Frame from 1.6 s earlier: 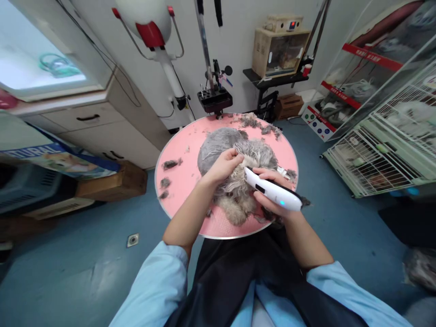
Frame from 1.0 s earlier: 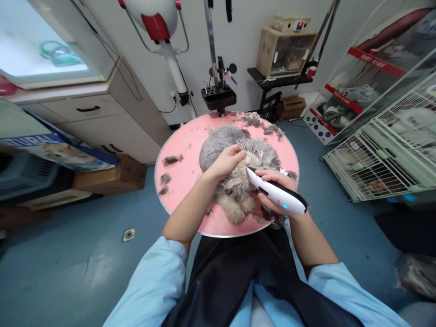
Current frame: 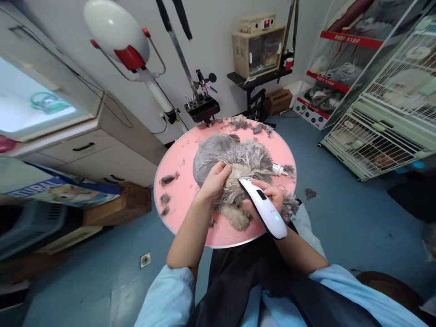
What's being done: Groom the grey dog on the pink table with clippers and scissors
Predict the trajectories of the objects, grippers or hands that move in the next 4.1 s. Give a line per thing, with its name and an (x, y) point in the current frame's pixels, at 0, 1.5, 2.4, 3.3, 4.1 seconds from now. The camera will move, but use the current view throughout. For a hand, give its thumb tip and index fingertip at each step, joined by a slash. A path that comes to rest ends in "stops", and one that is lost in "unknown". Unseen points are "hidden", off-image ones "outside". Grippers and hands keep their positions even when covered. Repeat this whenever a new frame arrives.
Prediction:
white and black electric clipper: (264, 206) (271, 199) (271, 189) (257, 189) (263, 186)
left hand: (236, 163)/(231, 167) (238, 167)/(236, 166) (237, 162)/(236, 163) (228, 172)/(231, 171) (242, 188)/(246, 178)
right hand: (241, 202)/(263, 192) (250, 202)/(260, 189) (256, 196)/(260, 179) (247, 199)/(242, 171) (260, 193)/(248, 174)

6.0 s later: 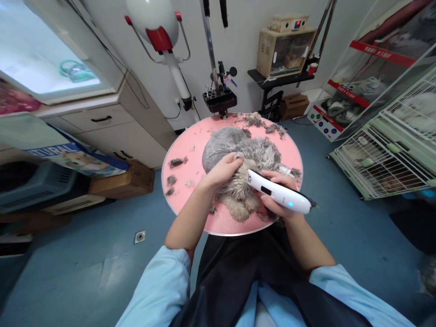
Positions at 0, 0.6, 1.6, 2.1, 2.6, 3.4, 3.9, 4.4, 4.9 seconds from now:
white and black electric clipper: (279, 193) (279, 193) (292, 212) (314, 204) (307, 192) (281, 198) (284, 198) (290, 214) (301, 230)
left hand: (244, 160)/(242, 164) (243, 164)/(241, 163) (242, 169)/(239, 164) (239, 169)/(239, 167) (237, 162)/(236, 164) (238, 155)/(238, 159) (239, 155)/(238, 158) (230, 185)/(235, 190) (249, 182)/(254, 183)
right hand: (263, 197)/(272, 184) (258, 203)/(277, 187) (298, 202)/(282, 204) (300, 199)/(279, 191) (303, 191)/(289, 177) (256, 197)/(263, 181) (257, 197)/(264, 180) (285, 204)/(274, 207) (288, 219)/(276, 214)

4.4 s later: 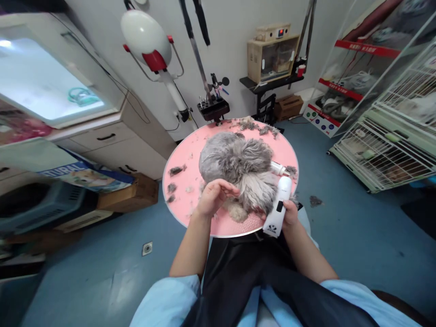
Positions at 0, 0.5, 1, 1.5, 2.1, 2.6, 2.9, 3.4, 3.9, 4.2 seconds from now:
white and black electric clipper: (278, 207) (303, 233) (339, 222) (299, 157) (300, 152) (311, 149) (280, 156) (269, 194) (254, 189) (254, 189)
white powder bottle with nozzle: (277, 168) (277, 168) (277, 168) (277, 168) (277, 168) (277, 168) (277, 168) (277, 168) (286, 151) (294, 138)
left hand: (222, 186)/(229, 191) (244, 183)/(249, 183) (240, 165)/(246, 158) (227, 183)/(225, 151) (251, 173)/(251, 159) (244, 188)/(256, 159) (239, 186)/(251, 156) (231, 182)/(240, 155) (238, 181)/(243, 159) (250, 174)/(252, 151)
right hand: (279, 200)/(270, 204) (284, 215)/(273, 212) (301, 203)/(293, 200) (266, 163)/(260, 163) (286, 152)/(278, 160) (273, 174)/(277, 165) (260, 175)/(264, 166) (272, 189)/(270, 199) (264, 165)/(269, 158) (282, 140)/(282, 144)

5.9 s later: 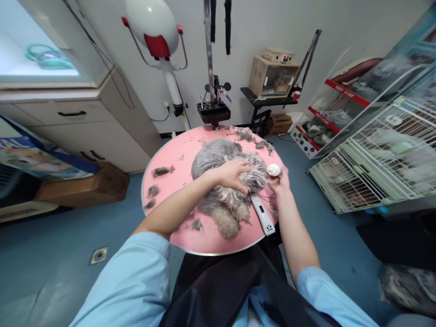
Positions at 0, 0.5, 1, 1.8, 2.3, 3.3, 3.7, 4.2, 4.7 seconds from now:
left hand: (246, 192)/(256, 168) (248, 194)/(257, 169) (248, 194)/(256, 169) (244, 195)/(249, 171) (242, 191)/(250, 159) stops
right hand: (285, 156)/(279, 162) (254, 177)/(262, 169) (273, 165)/(275, 166) (240, 182)/(242, 184) (240, 182)/(242, 179) (243, 181)/(245, 182) (244, 183)/(245, 183) (250, 182)/(251, 181) (246, 185)/(249, 186)

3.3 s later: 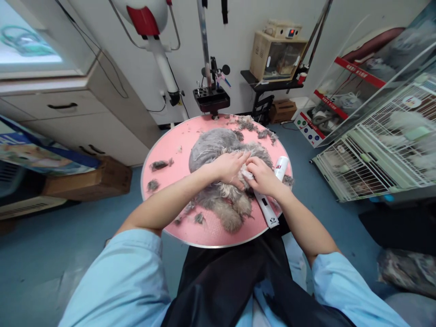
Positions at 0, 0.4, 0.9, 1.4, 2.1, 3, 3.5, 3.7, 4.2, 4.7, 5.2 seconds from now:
left hand: (245, 187)/(251, 153) (246, 187)/(252, 153) (249, 190)/(253, 153) (247, 189)/(254, 153) (246, 188)/(254, 151) (247, 190)/(256, 154) (247, 190)/(253, 151) (248, 190)/(255, 151) (249, 174)/(247, 158) (245, 180)/(243, 156) (247, 180)/(243, 157)
right hand: (245, 176)/(247, 176) (246, 178)/(247, 177) (252, 176)/(253, 176) (248, 180)/(252, 181) (254, 174)/(252, 173) (266, 165)/(261, 164) (248, 165)/(249, 170) (251, 166)/(251, 169) (252, 161)/(249, 162) (243, 168)/(241, 172) (244, 174)/(244, 178)

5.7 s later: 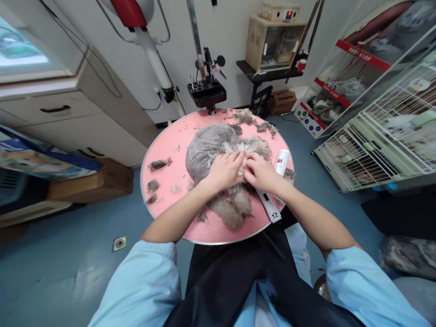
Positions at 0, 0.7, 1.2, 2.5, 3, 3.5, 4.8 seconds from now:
white powder bottle with nozzle: (281, 163) (289, 153) (292, 152) (288, 166) stops
left hand: (247, 174)/(244, 151) (251, 166)/(252, 148) (248, 173)/(248, 155) (235, 176)/(227, 161) (223, 192)/(224, 191) (222, 187)/(226, 186) (211, 192)/(214, 197)
right hand: (245, 170)/(245, 175) (278, 151)/(285, 150) (271, 158)/(282, 151) unknown

